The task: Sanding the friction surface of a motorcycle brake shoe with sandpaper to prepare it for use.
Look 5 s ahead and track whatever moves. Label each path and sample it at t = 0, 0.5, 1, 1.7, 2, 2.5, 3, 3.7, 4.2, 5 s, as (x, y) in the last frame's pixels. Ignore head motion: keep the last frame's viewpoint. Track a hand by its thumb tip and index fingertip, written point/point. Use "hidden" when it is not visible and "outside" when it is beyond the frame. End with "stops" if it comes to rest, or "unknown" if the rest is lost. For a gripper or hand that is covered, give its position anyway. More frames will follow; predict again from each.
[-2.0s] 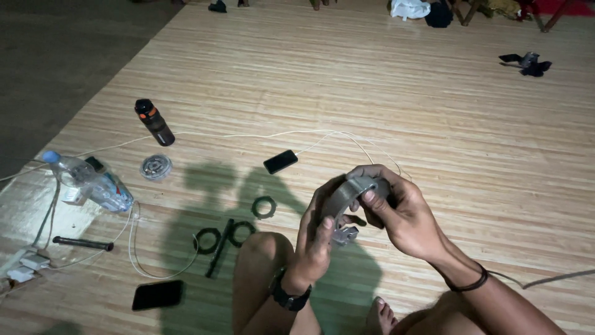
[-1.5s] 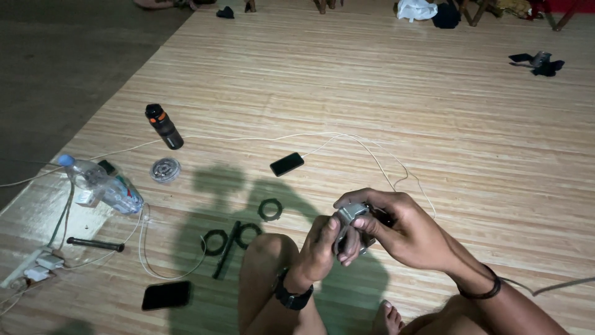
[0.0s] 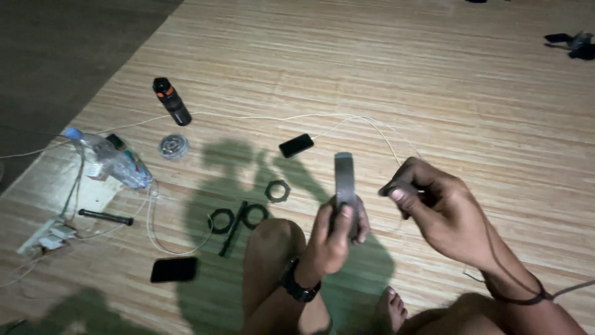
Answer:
curved metal brake shoe: (345, 186) (351, 185) (351, 186) (351, 196) (341, 189) (346, 191) (321, 179) (336, 189) (344, 190) (326, 176)
small gray sandpaper piece: (390, 189) (385, 192) (361, 198) (372, 185) (376, 180) (365, 180) (348, 193) (371, 169) (340, 207) hidden
left hand: (351, 207)/(363, 217) (365, 212)/(362, 222) (370, 219)/(361, 223) (361, 223)/(355, 221) (355, 214)/(347, 221) (366, 213)/(353, 223) (344, 201)/(339, 211) (357, 212)/(340, 225) (354, 222)/(349, 225) (341, 196)/(339, 173)
right hand: (393, 197)/(390, 204) (395, 187)/(391, 174) (369, 219)/(361, 202) (380, 212)/(361, 169) (386, 186)/(374, 173) (379, 192)/(375, 189) (370, 213)/(357, 203) (380, 187)/(370, 168) (358, 227)/(338, 214) (321, 243)/(340, 178)

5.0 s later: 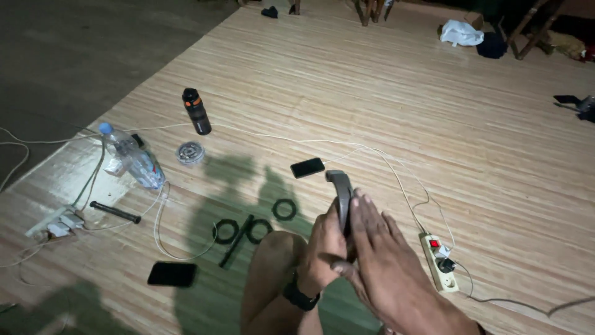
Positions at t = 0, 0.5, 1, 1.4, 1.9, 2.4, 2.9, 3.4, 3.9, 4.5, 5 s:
curved metal brake shoe: (342, 200) (340, 199) (358, 213) (373, 221) (373, 217) (375, 209) (368, 237) (384, 263) (391, 235) (385, 218) (391, 226)
small gray sandpaper piece: hidden hidden (364, 228) (377, 210) (381, 204) (384, 206) (383, 221) (383, 236) (382, 251) (384, 230) (374, 243)
left hand: (355, 222)/(355, 199) (352, 220)/(354, 211) (365, 237)/(366, 225) (391, 278)/(371, 252) (380, 243)/(364, 251) (377, 244)/(376, 227) (363, 224)/(366, 196) (383, 261)/(378, 286) (369, 260)/(376, 247) (358, 229)/(363, 255) (372, 264)/(365, 270)
right hand: (330, 266)/(357, 204) (341, 270)/(342, 223) (368, 241)/(370, 235) (381, 216)/(375, 216) (377, 209)/(352, 225) (384, 215)/(372, 234) (376, 248)/(391, 273) (380, 283)/(388, 261) (376, 249)/(384, 191) (372, 234)/(390, 189) (369, 264)/(397, 172)

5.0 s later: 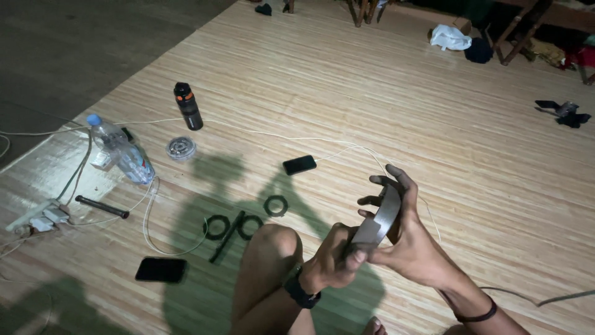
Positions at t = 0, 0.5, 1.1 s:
small gray sandpaper piece: (366, 234) (387, 225) (376, 232)
right hand: (361, 256)/(389, 166) (368, 242)/(375, 180) (383, 220)/(383, 180)

